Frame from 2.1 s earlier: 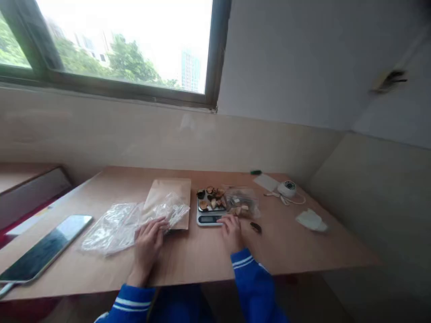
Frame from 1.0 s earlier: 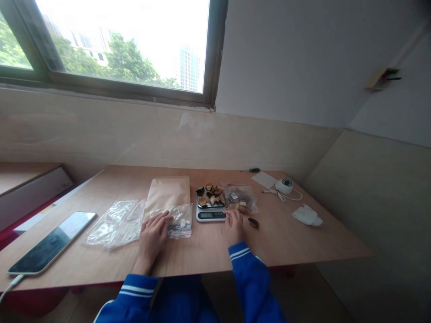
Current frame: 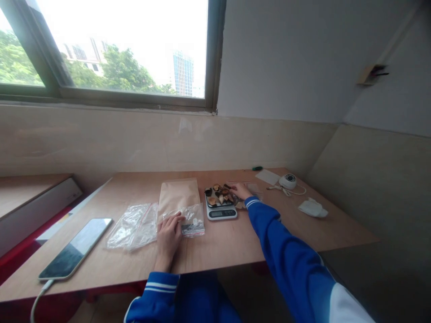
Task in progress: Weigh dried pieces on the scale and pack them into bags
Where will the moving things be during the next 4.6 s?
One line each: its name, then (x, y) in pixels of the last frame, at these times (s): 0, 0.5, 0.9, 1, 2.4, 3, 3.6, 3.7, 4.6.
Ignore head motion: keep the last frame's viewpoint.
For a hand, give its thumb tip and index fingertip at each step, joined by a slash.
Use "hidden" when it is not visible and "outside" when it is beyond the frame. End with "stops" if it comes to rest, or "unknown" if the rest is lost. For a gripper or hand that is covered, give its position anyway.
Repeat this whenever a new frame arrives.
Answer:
clear zip bag: (187, 221) (187, 221) (187, 221) (187, 221) (187, 221) (187, 221) (187, 221) (187, 221) (196, 217)
curved brown dried peel piece: (228, 188) (244, 196) (255, 216) stops
right hand: (229, 189)/(230, 189) (245, 200)/(244, 201) (258, 224)/(254, 219) (261, 224)/(256, 216) (219, 187)/(216, 187) (241, 217)/(238, 215) (244, 219)/(239, 217) (245, 219)/(240, 218) (249, 218)/(245, 214)

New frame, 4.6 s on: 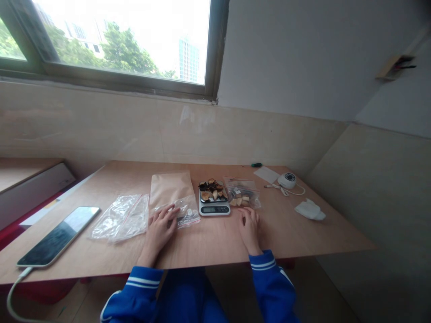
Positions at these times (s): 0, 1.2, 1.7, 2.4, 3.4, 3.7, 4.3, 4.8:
clear zip bag: (182, 214) (189, 211) (198, 213) (188, 201) (198, 207) (198, 207) (199, 209) (200, 209)
bunch of pale and dark dried peels: hidden hidden hidden (219, 194) (222, 186) (203, 189) (198, 207) (199, 208)
left hand: (174, 218)/(179, 209) (186, 218)/(183, 216) (197, 229)/(198, 214) (180, 205)/(182, 211) (185, 209)/(189, 209) stops
right hand: (242, 216)/(238, 212) (200, 232)/(198, 220) (202, 223)/(200, 224) (218, 195)/(217, 188) (222, 188)/(225, 181) (210, 190)/(210, 179) (203, 195)/(204, 184) (220, 190)/(209, 186)

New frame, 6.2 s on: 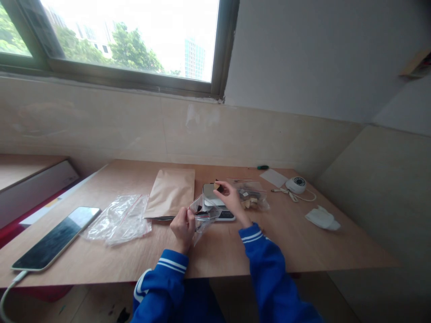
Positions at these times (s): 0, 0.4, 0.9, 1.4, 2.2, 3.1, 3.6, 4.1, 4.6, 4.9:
clear zip bag: (203, 217) (203, 216) (204, 215) (204, 216) (212, 222) (215, 225) (214, 220) (212, 227) stops
small brown dried peel pieces: (220, 188) (207, 208) (203, 209) hidden hidden hidden hidden hidden hidden hidden
right hand: (215, 191)/(215, 183) (217, 184)/(212, 179) (213, 181)/(211, 180) (210, 190)/(207, 183) (229, 212)/(227, 213) (235, 218)/(230, 213) (236, 210)/(229, 209) (232, 219)/(225, 217) (233, 219)/(226, 218) (240, 221)/(232, 215)

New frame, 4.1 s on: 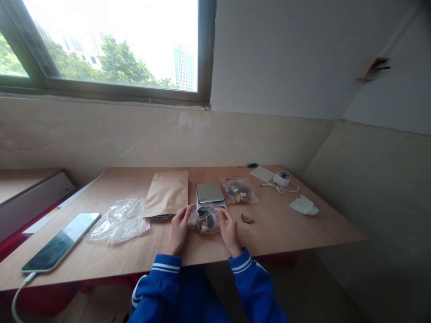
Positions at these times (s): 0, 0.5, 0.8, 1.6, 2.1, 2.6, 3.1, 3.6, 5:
left hand: (190, 209)/(194, 207) (190, 212)/(193, 211) (186, 212)/(190, 211) (192, 211)/(193, 212) (192, 211)/(192, 212) (193, 212)/(192, 212) (196, 213)/(194, 212) (196, 213)/(196, 213) (199, 215)/(198, 215)
right hand: (222, 211)/(217, 210) (223, 212)/(218, 212) (229, 212)/(223, 209) (232, 211)/(227, 209) (232, 212)/(229, 212) (232, 212)/(229, 212) (224, 213)/(222, 211) (228, 213)/(226, 211) (223, 214)/(222, 213)

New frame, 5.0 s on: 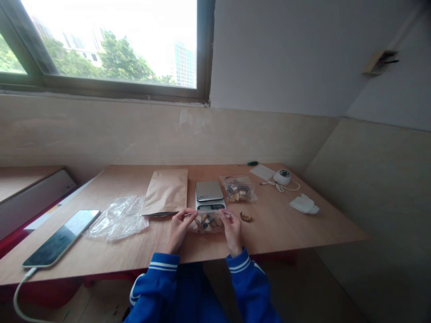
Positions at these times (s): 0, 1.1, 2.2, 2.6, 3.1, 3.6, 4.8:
clear zip bag: (207, 222) (207, 223) (200, 223) (201, 223) (202, 225) (203, 223) (243, 198)
left hand: (197, 213)/(196, 213) (200, 215)/(199, 216) (196, 217)/(197, 216) (194, 215)/(196, 214) (195, 216)/(196, 214) (192, 214)/(195, 213) (185, 211)/(193, 223)
right hand: (221, 212)/(220, 211) (218, 213)/(216, 212) (204, 211)/(202, 214) (202, 213)/(201, 213) (205, 213)/(202, 214) (209, 212)/(206, 216) (252, 185)/(253, 184)

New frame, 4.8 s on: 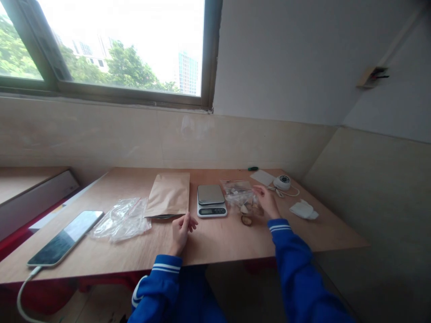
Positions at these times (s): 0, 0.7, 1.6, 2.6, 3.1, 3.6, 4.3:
brown kraft paper pouch: (168, 196) (168, 196) (168, 196) (171, 195) (177, 201) (175, 204) (178, 199)
curved brown dried peel piece: (246, 221) (245, 217) (217, 196) stops
left hand: (188, 214)/(195, 226) (187, 211)/(194, 224) (187, 211)/(194, 224) (158, 211)/(166, 205) (170, 204)/(171, 200) (172, 213)/(174, 208) (169, 202)/(172, 200)
right hand: (254, 190)/(254, 189) (245, 216)/(245, 209) (217, 199)/(215, 196) (195, 261)/(184, 251) (179, 229)/(175, 231) unknown

